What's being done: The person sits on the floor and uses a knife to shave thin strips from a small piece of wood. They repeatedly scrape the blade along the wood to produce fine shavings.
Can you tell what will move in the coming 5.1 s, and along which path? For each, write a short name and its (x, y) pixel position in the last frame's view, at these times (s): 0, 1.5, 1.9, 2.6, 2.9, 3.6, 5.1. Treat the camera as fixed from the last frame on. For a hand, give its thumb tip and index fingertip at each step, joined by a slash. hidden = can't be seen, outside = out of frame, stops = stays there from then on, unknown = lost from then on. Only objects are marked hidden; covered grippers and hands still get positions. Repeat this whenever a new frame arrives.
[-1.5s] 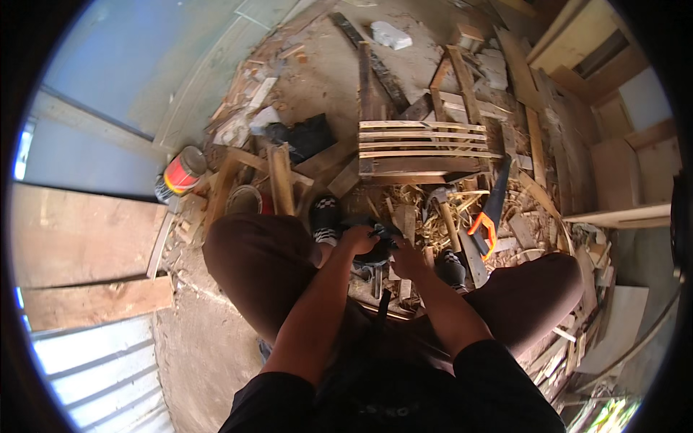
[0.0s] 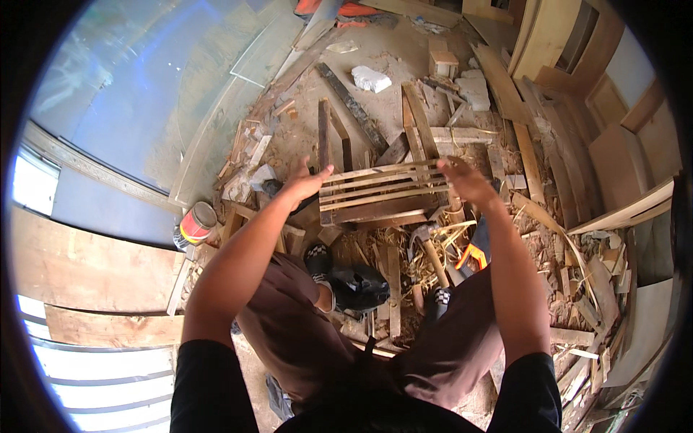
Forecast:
slatted wooden rack: (383, 182) (571, 230) (580, 255) (575, 263) (568, 272) stops
black plastic bag: (360, 287) (360, 287) (360, 287) (360, 287) (360, 287) (372, 289) (337, 249)
left hand: (332, 167)/(305, 157) (530, 194)/(524, 182) (505, 189)/(502, 190) (402, 234)/(404, 239) (385, 235)/(386, 238) (370, 291)/(364, 265) (325, 253)/(326, 251)
right hand: (438, 162)/(451, 160) (603, 256)/(604, 257) (577, 273)/(582, 271) (554, 288)/(556, 305) (487, 250)/(497, 245) (405, 272)/(413, 276) (407, 236)/(405, 234)

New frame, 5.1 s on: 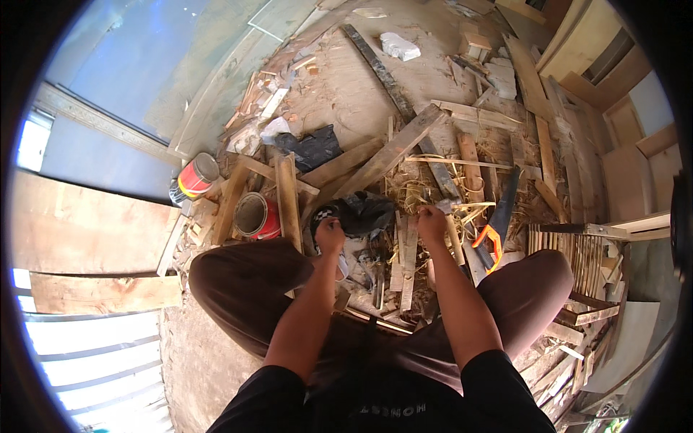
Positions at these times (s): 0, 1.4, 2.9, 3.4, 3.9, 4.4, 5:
long knife with wooden handle: hidden hidden (536, 154) (522, 151) (511, 116) (468, 126) (441, 146)
pale bamboo strip: hidden hidden (401, 86) (450, 166) (459, 168) (433, 197) (426, 208)
left hand: (335, 219)/(336, 217) (381, 283)/(372, 276) (370, 177)/(373, 170) (424, 227)/(423, 216) (428, 197)/(425, 186) (431, 174)/(431, 163) (424, 183)/(421, 173)
right hand: (421, 209)/(419, 207) (444, 256)/(443, 255) (517, 199)/(507, 187) (488, 181)/(482, 177) (469, 161)/(463, 160) (449, 193)/(449, 194) (450, 244)/(461, 202)

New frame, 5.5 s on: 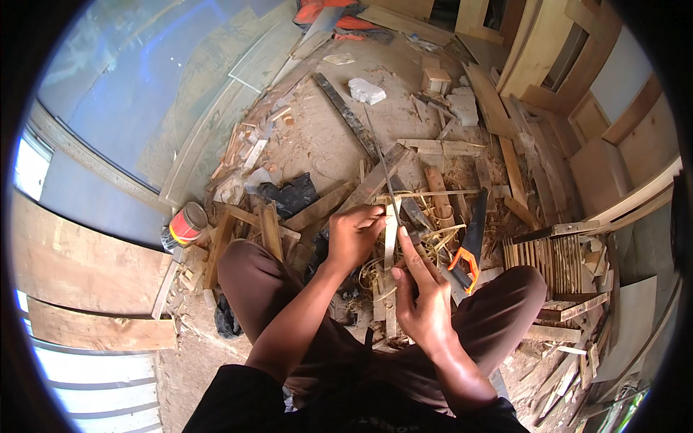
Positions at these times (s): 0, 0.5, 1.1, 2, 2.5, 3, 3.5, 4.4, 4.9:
long knife with wooden handle: (390, 186) (391, 184) (390, 184) (409, 196) (428, 210) (409, 216) (397, 239) (414, 254) (398, 239)
pale bamboo strip: (390, 240) (390, 240) (390, 237) (402, 239) (411, 236) (400, 247) (393, 252) (402, 239) (403, 227)
left hand: (384, 218)/(381, 211) (383, 219)/(381, 211) (381, 219)/(380, 212) (408, 93)/(422, 74) (473, 164)/(491, 124) (465, 172)/(480, 131) (449, 189)/(465, 152) (403, 198)/(404, 171) (381, 143)/(372, 106)
right hand: (403, 272)/(407, 231) (402, 270)/(409, 228) (401, 270)/(407, 228) (442, 282)/(439, 235) (450, 290)/(448, 245) (428, 300)/(428, 251) (419, 302)/(415, 259) (431, 269)/(443, 267) (432, 256)/(442, 249)

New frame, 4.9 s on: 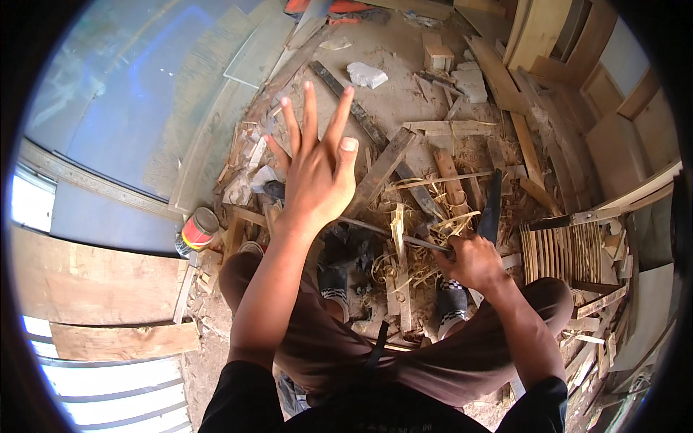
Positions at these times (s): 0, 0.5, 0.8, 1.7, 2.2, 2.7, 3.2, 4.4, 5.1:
long knife with wooden handle: (401, 237) (402, 263) (408, 274) (401, 273) (404, 270) (400, 270) (397, 257) (452, 221) (463, 199)
pale bamboo strip: (398, 233) (393, 260) (393, 284) (372, 281) (370, 275) (357, 317) (340, 321) (340, 258) (347, 258)
thin split bamboo strip: hidden hidden hidden (377, 272) (373, 263) (427, 284) (469, 238) stops
left hand: (362, 145)/(350, 101) (381, 176)/(371, 128) (389, 226)/(384, 197) (386, 223)/(381, 195) (391, 216)/(388, 190) (380, 240)/(378, 231) (358, 281)/(339, 284) (352, 256)/(356, 264) (318, 266)/(310, 224)
right hand: (437, 254)/(449, 245) (438, 279)/(449, 271) (441, 286)/(444, 286) (428, 286)/(434, 283) (428, 285)/(428, 281) (424, 283)/(427, 283) (421, 272)/(430, 269) (475, 252)/(484, 264) (478, 237)/(477, 258)

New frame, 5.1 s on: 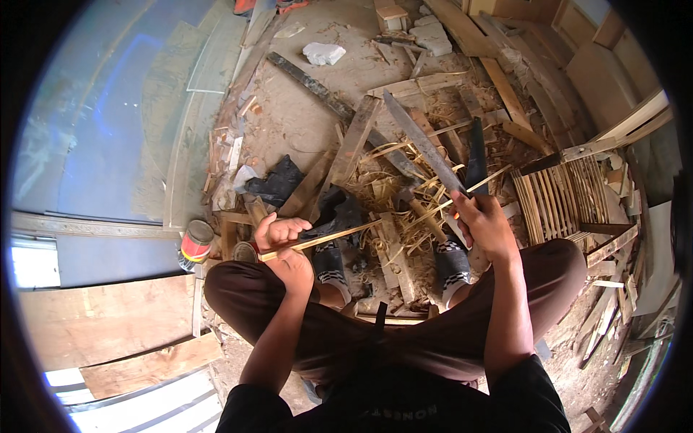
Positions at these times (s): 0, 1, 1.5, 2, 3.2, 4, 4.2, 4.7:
long knife with wooden handle: (431, 155) (370, 225) (378, 188) (371, 171) (360, 179) (382, 237) (379, 236) (375, 240)
pale bamboo strip: (319, 239) (319, 229) (322, 223) (324, 224) (324, 220) stops
left hand: (282, 253)/(273, 212) (259, 225)/(294, 243) (256, 217)/(294, 239) (262, 218)/(302, 240) (268, 207)/(304, 229) (271, 205)/(308, 228) (275, 208)/(311, 230) (269, 206)/(306, 229)
right hand: (455, 193)/(460, 217) (385, 255)/(387, 275) (380, 242)/(379, 259) (381, 235)/(381, 253) (377, 234)/(382, 254) (384, 255)/(391, 274) (381, 260)/(389, 273) (380, 260)/(385, 281)

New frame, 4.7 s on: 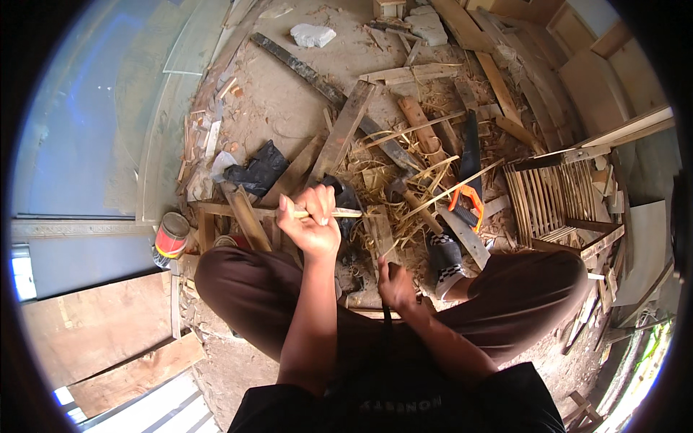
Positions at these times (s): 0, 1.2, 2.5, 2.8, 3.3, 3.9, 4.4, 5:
long knife with wooden handle: (372, 233) (380, 230) (326, 205) (389, 234) (344, 214) (384, 235) stops
left hand: (273, 200)/(314, 226) (280, 204)/(322, 228) (259, 219)/(302, 240) (259, 213)/(302, 233) (252, 215)/(298, 231) (254, 215)/(299, 231) (253, 201)/(298, 220) (262, 208)/(309, 225)
right hand: (379, 255)/(383, 276) (385, 238)/(386, 262) (355, 243)/(364, 260) (399, 247)/(403, 264) (372, 249)/(376, 269) (400, 269)/(404, 291) (393, 267)/(400, 282) (400, 270)/(408, 291)

